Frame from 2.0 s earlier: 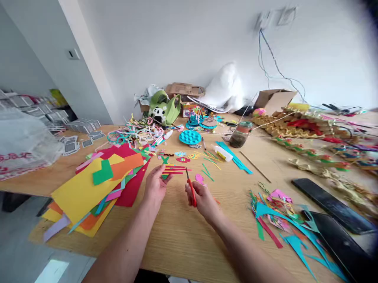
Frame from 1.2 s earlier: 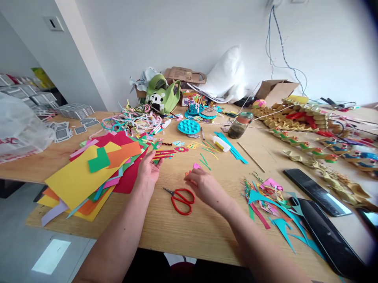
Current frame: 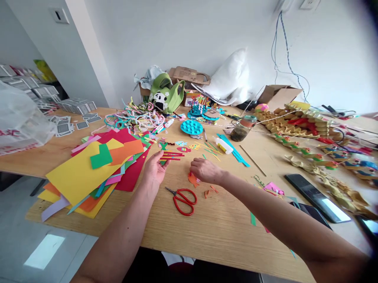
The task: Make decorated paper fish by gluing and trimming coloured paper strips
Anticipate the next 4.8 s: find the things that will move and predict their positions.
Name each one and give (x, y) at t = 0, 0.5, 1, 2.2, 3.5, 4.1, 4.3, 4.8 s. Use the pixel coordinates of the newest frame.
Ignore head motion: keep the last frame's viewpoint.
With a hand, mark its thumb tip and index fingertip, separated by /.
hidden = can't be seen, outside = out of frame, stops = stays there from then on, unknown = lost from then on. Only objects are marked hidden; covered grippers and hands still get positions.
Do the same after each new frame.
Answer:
paper fish with red and yellow strips: (170, 156) (171, 157) (171, 157) (173, 158) (195, 182) (195, 181) (195, 180) (192, 176)
left hand: (164, 152)/(160, 152) (165, 152)/(162, 151) (165, 153)/(162, 152) (167, 153)/(164, 153) (194, 174)/(191, 172) (193, 172)/(190, 169) (193, 172)/(190, 169) (192, 169)/(188, 168)
right hand: (191, 171)/(194, 173) (191, 174)/(193, 176) (190, 172)/(192, 174) (191, 165)/(190, 167) (202, 176)/(199, 179) (200, 174)/(202, 178) (201, 173)/(202, 178) (203, 171)/(202, 175)

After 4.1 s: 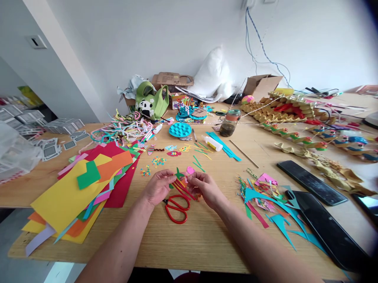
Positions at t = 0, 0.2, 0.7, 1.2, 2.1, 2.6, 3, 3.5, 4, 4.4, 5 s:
left hand: (177, 178)/(174, 175) (177, 178)/(174, 175) (178, 175)/(175, 173) (181, 177)/(180, 175) (181, 177)/(180, 177) (183, 178)/(182, 179) (182, 178)/(181, 178) (182, 178)/(181, 177) (184, 179)/(183, 178) (182, 178)/(181, 176) (183, 180)/(183, 179)
right hand: (186, 178)/(190, 182) (186, 178)/(190, 182) (188, 175)/(190, 179) (183, 178)/(185, 182) (183, 178)/(187, 184) (183, 178)/(187, 185) (183, 178)/(186, 186) (181, 179)/(186, 187) (182, 179)/(187, 187) (185, 175)/(186, 187) (179, 183)/(187, 190)

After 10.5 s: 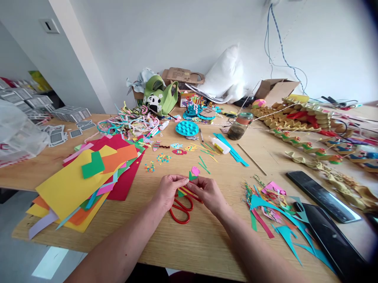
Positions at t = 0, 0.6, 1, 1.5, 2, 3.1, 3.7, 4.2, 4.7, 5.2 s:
paper fish with red and yellow strips: (188, 189) (189, 189) (189, 190) (190, 189) (190, 189) (192, 188) (192, 183) (191, 182) (191, 186) (190, 187)

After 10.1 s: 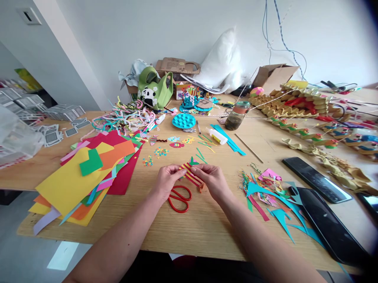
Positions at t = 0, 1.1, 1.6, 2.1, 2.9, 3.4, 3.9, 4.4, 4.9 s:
red-handled scissors: (178, 197) (178, 197) (178, 197) (178, 197) (178, 197) (178, 197) (175, 197) (185, 182) (198, 172)
paper fish with red and yellow strips: (190, 174) (189, 174) (189, 172) (192, 166) (190, 168) (181, 162) (173, 154) (165, 151) (174, 154)
left hand: (188, 171)/(188, 172) (186, 169)/(185, 169) (187, 170)/(187, 170) (184, 164)/(186, 164) (189, 172)/(189, 170) (176, 161)/(173, 161) (167, 155)/(164, 157) (164, 155)/(161, 153) (172, 158)/(169, 157)
right hand: (191, 168)/(189, 171) (188, 171)/(188, 180) (186, 176)/(185, 177) (191, 170)/(189, 170) (188, 174)/(188, 175) (202, 168)/(201, 171) (182, 195)/(180, 197) (184, 182)/(183, 186) (197, 164)/(191, 171)

